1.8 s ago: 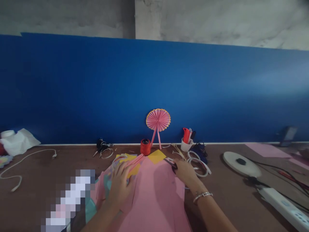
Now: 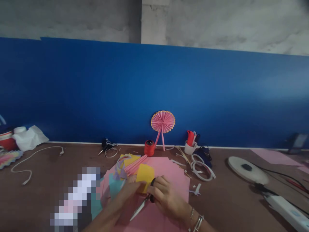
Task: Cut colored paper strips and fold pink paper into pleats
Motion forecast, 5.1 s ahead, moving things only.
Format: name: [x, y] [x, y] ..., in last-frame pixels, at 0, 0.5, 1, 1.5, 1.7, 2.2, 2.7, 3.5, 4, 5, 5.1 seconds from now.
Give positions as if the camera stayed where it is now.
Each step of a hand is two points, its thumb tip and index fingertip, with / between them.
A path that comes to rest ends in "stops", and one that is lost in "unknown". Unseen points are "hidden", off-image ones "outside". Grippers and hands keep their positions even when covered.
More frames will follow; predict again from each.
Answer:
black-handled scissors: [147, 200] [154, 185] [156, 189] stops
small yellow paper piece: [145, 177] [140, 169] [146, 172] stops
right hand: [154, 191]/[146, 190] [148, 191]/[149, 190] stops

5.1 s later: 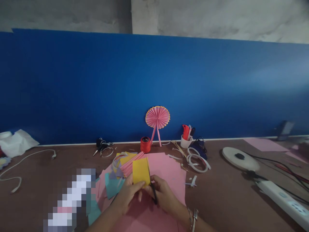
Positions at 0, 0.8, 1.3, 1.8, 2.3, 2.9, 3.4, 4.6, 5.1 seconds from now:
left hand: [147, 181]/[148, 178] [148, 182]/[147, 180] [148, 183]/[148, 181] [147, 181]/[146, 180] [149, 183]/[150, 177] [148, 183]/[149, 178] [149, 182]/[149, 178] [148, 183]/[149, 181] [143, 173]/[143, 177]
right hand: [144, 188]/[145, 185] [145, 186]/[146, 185] [146, 187]/[147, 186] [145, 187]/[147, 187] [146, 184]/[146, 185] [146, 185]/[146, 185] [146, 185]/[145, 184] [145, 183]/[147, 186] [147, 179]/[148, 184]

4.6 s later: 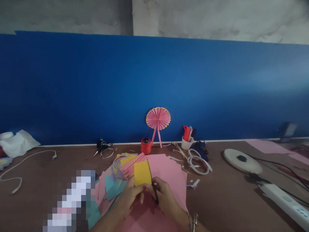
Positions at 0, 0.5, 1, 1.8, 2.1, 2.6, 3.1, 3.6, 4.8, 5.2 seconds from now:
small yellow paper piece: [142, 173] [139, 171] [143, 173] [133, 163] [136, 165] [136, 166] [136, 165] [136, 165] [136, 165] [135, 167]
left hand: [148, 184]/[149, 182] [143, 175]/[144, 179] [145, 176]/[143, 179] [135, 168]/[135, 173] [137, 169]/[137, 173] [138, 169]/[138, 172] [138, 169]/[138, 172] [138, 169]/[138, 172] [137, 169]/[137, 173] [137, 168]/[135, 175]
right hand: [145, 185]/[147, 188] [147, 181]/[148, 186] [151, 182]/[152, 183] [144, 195]/[146, 194] [144, 194]/[146, 194] [145, 192]/[146, 193] [144, 193]/[146, 192] [144, 192]/[147, 192] [146, 192]/[148, 192] [143, 194]/[147, 194]

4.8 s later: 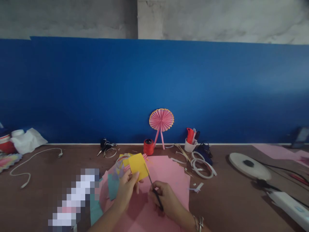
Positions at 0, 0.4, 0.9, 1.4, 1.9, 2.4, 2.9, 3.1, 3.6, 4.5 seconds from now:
small yellow paper piece: [139, 166] [138, 168] [143, 173] [143, 173] [144, 175] [146, 177] [145, 177] [138, 171] [135, 168] [137, 169]
left hand: [140, 170]/[140, 175] [140, 170]/[138, 177] [144, 174]/[144, 177] [145, 174]/[144, 177] [147, 177]/[146, 174] [148, 179]/[148, 177] [147, 177]/[146, 178] [140, 172]/[139, 177] [136, 169]/[136, 177] [138, 170]/[138, 179]
right hand: [148, 194]/[150, 195] [145, 195]/[149, 196] [145, 190]/[148, 191] [146, 190]/[149, 193] [146, 193]/[148, 191] [153, 194]/[148, 189] [151, 190]/[150, 189] [150, 185]/[151, 189] [145, 198]/[147, 197] [146, 199]/[146, 198]

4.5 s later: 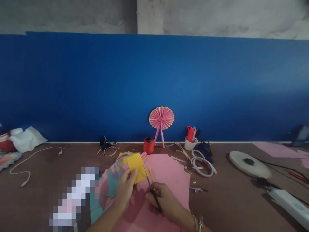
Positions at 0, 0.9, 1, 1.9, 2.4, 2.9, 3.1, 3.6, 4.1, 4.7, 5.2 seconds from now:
black-handled scissors: [152, 189] [152, 189] [152, 189] [152, 188] [154, 187] [154, 187] [154, 187] [155, 186] [156, 185] [159, 179] [163, 179]
small yellow paper piece: [137, 168] [136, 167] [136, 167] [139, 169] [142, 172] [142, 172] [143, 173] [145, 176] [145, 176] [142, 177] [139, 178]
left hand: [138, 168]/[138, 178] [139, 168]/[137, 178] [139, 168]/[137, 178] [141, 170]/[139, 177] [144, 172]/[143, 178] [144, 173]/[143, 177] [146, 174]/[145, 176] [148, 176]/[147, 177] [148, 177]/[148, 177] unknown
right hand: [146, 197]/[146, 196] [145, 195]/[147, 196] [145, 195]/[147, 196] [147, 195]/[147, 195] [148, 193]/[148, 193] [148, 193]/[149, 193] [147, 192]/[148, 191] [152, 194]/[149, 190] [151, 192]/[151, 190] [156, 180]/[156, 187] [161, 175]/[159, 184]

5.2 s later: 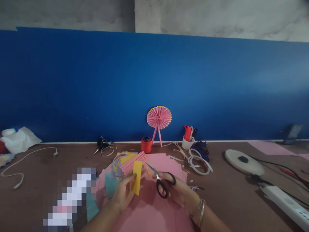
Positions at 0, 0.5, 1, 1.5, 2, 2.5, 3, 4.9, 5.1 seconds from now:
pink paper sheet: hidden hidden [153, 185] [153, 185] [153, 185] [153, 185] [153, 185] [169, 190] [157, 199]
black-handled scissors: [160, 178] [160, 180] [173, 168] [170, 171] [172, 170] stops
small yellow paper piece: [137, 177] [139, 180] [134, 174] [133, 172] [132, 172] [132, 172] [137, 168] [158, 158] [158, 158]
thin yellow paper strip: [150, 175] [150, 175] [150, 175] [150, 175] [149, 174] [144, 166] [144, 159] stops
left hand: [137, 174]/[141, 168] [140, 176]/[143, 170] [134, 172]/[135, 162] [133, 171]/[135, 162] [133, 172]/[137, 164] [133, 171]/[136, 164] [138, 170]/[139, 168] unknown
right hand: [158, 174]/[156, 183] [159, 179]/[155, 184] [174, 169]/[175, 168] [173, 171]/[174, 173] [157, 180]/[154, 178] [152, 173]/[150, 173] [150, 162]/[146, 163] [154, 206]/[145, 191] [155, 190]/[150, 192]

